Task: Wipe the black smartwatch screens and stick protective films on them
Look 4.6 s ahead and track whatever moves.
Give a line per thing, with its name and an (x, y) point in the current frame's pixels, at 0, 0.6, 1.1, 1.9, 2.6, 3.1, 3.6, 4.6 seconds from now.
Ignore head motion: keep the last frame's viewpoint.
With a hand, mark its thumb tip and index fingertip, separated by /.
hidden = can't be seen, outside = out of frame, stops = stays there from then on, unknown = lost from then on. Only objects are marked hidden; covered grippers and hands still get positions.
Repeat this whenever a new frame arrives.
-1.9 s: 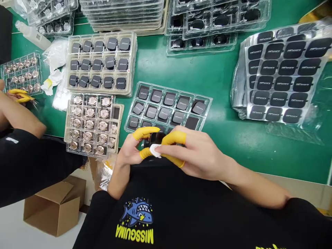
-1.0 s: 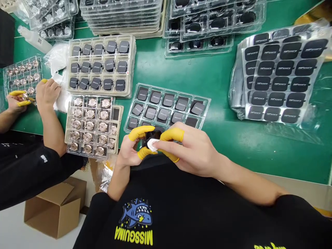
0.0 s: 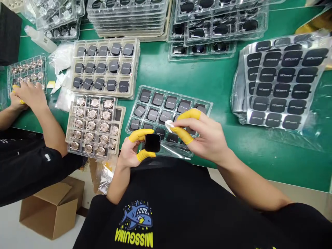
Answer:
black smartwatch: (153, 142) (155, 145) (155, 144) (149, 140) (155, 148) (153, 159) (157, 152) (154, 146)
white wiping cloth: (169, 125) (176, 130) (177, 134) (211, 121) (236, 140) stops
black protective film with logo: hidden hidden hidden hidden hidden (156, 139) (154, 134) (196, 109)
left hand: (154, 158)/(151, 132) (157, 162)/(152, 134) (158, 160)/(154, 132) (152, 154)/(147, 130) (155, 164)/(154, 137) (152, 176)/(154, 147) (161, 168)/(161, 143) (154, 161)/(154, 136)
right hand: (173, 126)/(167, 127) (178, 133)/(174, 134) (178, 139)/(174, 139) (213, 126)/(211, 124) (162, 151)/(158, 142) (165, 139)/(163, 139) (162, 136)/(159, 136) (202, 106)/(207, 111)

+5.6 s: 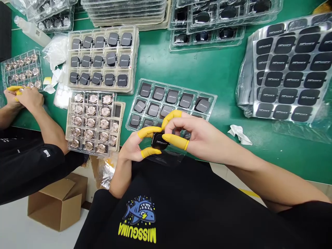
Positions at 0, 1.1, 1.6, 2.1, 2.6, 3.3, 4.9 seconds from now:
black smartwatch: (159, 142) (158, 141) (158, 141) (159, 139) (157, 139) (160, 138) (194, 121)
black protective film with logo: (160, 141) (159, 141) (159, 141) (159, 138) (157, 139) (160, 138) (194, 121)
left hand: (159, 157)/(160, 130) (159, 155)/(160, 130) (158, 154)/(159, 129) (159, 154)/(158, 129) (158, 149)/(157, 129) (160, 149)/(159, 129) unknown
right hand: (162, 137)/(168, 141) (163, 136)/(167, 141) (164, 136)/(165, 138) (153, 147)/(157, 136) (148, 132)/(160, 135) (158, 127)/(162, 138) (205, 132)/(203, 127)

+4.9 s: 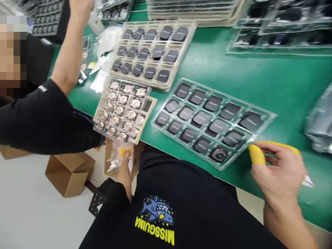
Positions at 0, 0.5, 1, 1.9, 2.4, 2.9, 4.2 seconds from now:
black smartwatch: (219, 154) (218, 150) (217, 151) (205, 144) (212, 126) (215, 134) (218, 136)
white wiping cloth: (308, 181) (308, 181) (308, 181) (308, 181) (308, 181) (298, 148) (223, 150)
right hand: (245, 149)/(243, 144) (217, 152)/(219, 146) (215, 155)/(217, 152) (213, 150)/(206, 140) (218, 130)/(212, 128) outside (256, 152)/(253, 147)

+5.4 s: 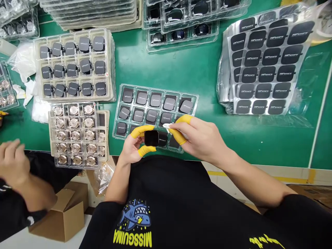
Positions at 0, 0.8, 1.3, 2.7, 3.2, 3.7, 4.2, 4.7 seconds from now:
black smartwatch: (151, 138) (151, 136) (152, 137) (152, 142) (153, 143) (148, 145) (143, 139) (145, 141)
white wiping cloth: (168, 127) (161, 124) (159, 133) (159, 150) (160, 151) (147, 145) (173, 132) (155, 141)
left hand: (156, 151)/(154, 128) (154, 149)/(151, 126) (155, 154)/(154, 125) (152, 160)/(153, 132) (152, 162)/(154, 132) (153, 163)/(156, 137) (144, 157)/(145, 128) (148, 158)/(147, 128)
right hand: (173, 130)/(168, 130) (168, 128)/(163, 129) (163, 136)/(153, 135) (165, 151)/(156, 152) (167, 154)/(157, 153) (154, 150)/(146, 147) (177, 136)/(162, 135) (162, 145)/(149, 143)

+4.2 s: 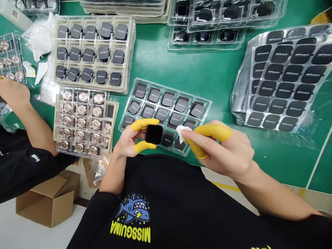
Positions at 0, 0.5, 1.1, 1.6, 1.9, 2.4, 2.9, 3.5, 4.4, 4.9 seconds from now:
white wiping cloth: (183, 132) (162, 139) (168, 143) (156, 147) (154, 135) (177, 130) (156, 144) (162, 125) (162, 143) (172, 133)
left hand: (153, 152)/(156, 123) (157, 154)/(159, 124) (156, 153)/(157, 123) (157, 156)/(163, 132) (158, 154)/(161, 128) (152, 150)/(153, 121) (157, 153)/(162, 130) (154, 148)/(156, 122) (154, 153)/(156, 125) (152, 150)/(153, 122)
right hand: (189, 136)/(176, 133) (173, 142)/(161, 139) (177, 148)/(163, 143) (168, 151)/(153, 146) (168, 138)/(153, 131) (192, 133)/(171, 127) (166, 150)/(151, 146) (176, 128)/(160, 124) (170, 145)/(157, 144) (182, 138)/(164, 136)

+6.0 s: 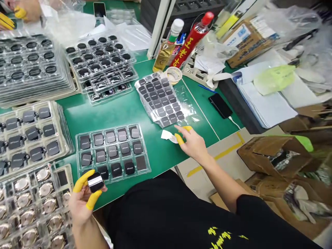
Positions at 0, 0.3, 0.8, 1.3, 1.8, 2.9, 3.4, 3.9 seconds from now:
black smartwatch: (95, 183) (119, 174) (113, 173) (115, 176) (114, 175) (115, 176) (125, 170) (132, 159)
sheet of black protective films: (162, 100) (162, 100) (162, 100) (162, 100) (162, 100) (161, 99) (162, 101) (147, 155)
left hand: (102, 189)/(93, 173) (124, 182)/(115, 166) (118, 180)/(109, 165) (119, 182)/(111, 168) (118, 183)/(111, 168) (120, 182)/(113, 169) (124, 182)/(125, 162) (130, 162)/(134, 152)
right hand: (178, 134)/(173, 125) (169, 118)/(183, 104) (179, 116)/(183, 114) (168, 121)/(162, 115) (170, 125)/(160, 115) (172, 114)/(165, 115) (169, 124)/(163, 128) (158, 175)/(157, 183)

